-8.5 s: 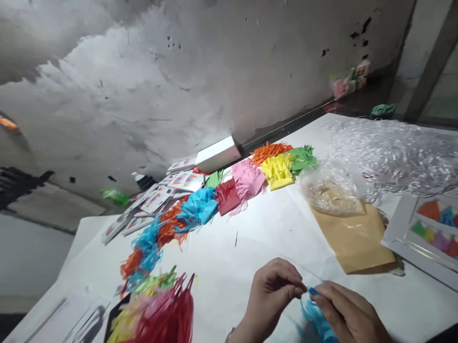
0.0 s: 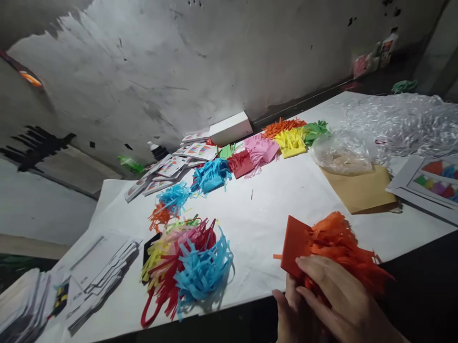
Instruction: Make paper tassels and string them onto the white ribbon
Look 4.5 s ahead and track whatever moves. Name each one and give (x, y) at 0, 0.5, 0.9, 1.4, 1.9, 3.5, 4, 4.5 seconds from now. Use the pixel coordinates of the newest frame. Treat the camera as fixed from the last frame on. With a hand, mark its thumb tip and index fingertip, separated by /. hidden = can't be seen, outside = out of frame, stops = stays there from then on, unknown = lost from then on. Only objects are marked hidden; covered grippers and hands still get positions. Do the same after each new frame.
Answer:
right hand: (315, 283)/(301, 267) (312, 273)/(302, 264) (314, 258)/(311, 263) (309, 267)/(310, 265) (313, 262)/(304, 267) (318, 281)/(317, 279) (321, 271)/(318, 272) (329, 269)/(323, 274)

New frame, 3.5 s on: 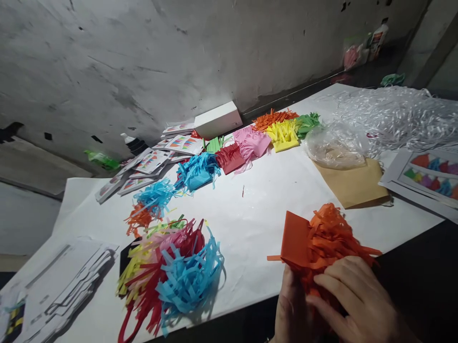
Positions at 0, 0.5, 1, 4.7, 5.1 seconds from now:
stack of orange fringed paper: (319, 245) (321, 245) (321, 250) (175, 175) (175, 175)
right hand: (318, 287)/(317, 285) (321, 276)/(318, 278) (330, 274)/(323, 280) unknown

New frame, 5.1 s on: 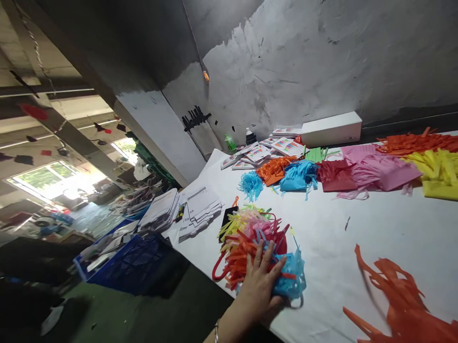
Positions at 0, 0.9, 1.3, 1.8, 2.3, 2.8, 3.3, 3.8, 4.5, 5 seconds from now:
left hand: (285, 300)/(284, 256) (404, 333)/(429, 316) outside/(429, 294) (415, 299)/(444, 296) (337, 312)/(362, 290) outside outside (377, 302)/(382, 317) stops

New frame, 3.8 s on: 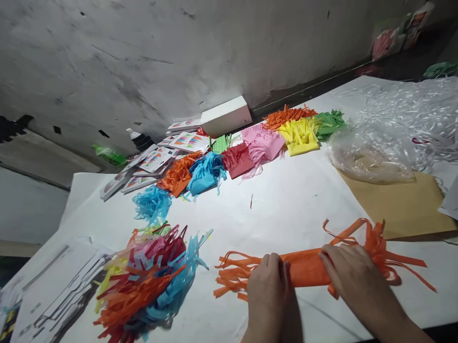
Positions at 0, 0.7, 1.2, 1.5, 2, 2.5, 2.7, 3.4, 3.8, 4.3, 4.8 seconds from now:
orange fringed paper sheet: (306, 268) (311, 267) (313, 266) (307, 268) (303, 266) (298, 271) (304, 281) (303, 274) (302, 276) (303, 285) (296, 285)
left hand: (277, 264)/(282, 272) (277, 262)/(281, 272) (276, 261)/(280, 273) (277, 261)/(281, 271) (292, 282)/(300, 281) (286, 281)/(297, 279) (289, 294)/(298, 290) (275, 271)/(277, 283) (287, 277)/(290, 270) (280, 289)/(288, 297) (278, 283)/(287, 290)
right hand: (328, 257)/(323, 264) (389, 247)/(377, 228) (425, 245)/(412, 216) (351, 297)/(315, 279) (321, 295)/(302, 282) (320, 291)/(302, 278) (335, 289)/(313, 281) (324, 257)/(324, 258) (316, 279)/(307, 288) (328, 280)/(321, 285) (319, 282)/(303, 286)

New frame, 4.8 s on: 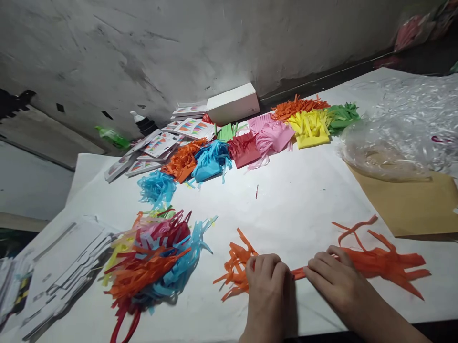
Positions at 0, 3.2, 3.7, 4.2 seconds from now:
orange fringed paper sheet: (299, 273) hidden hidden (344, 305)
left hand: (281, 271)/(290, 278) (384, 152)/(376, 156) (382, 225)/(357, 241) (326, 283)/(314, 289)

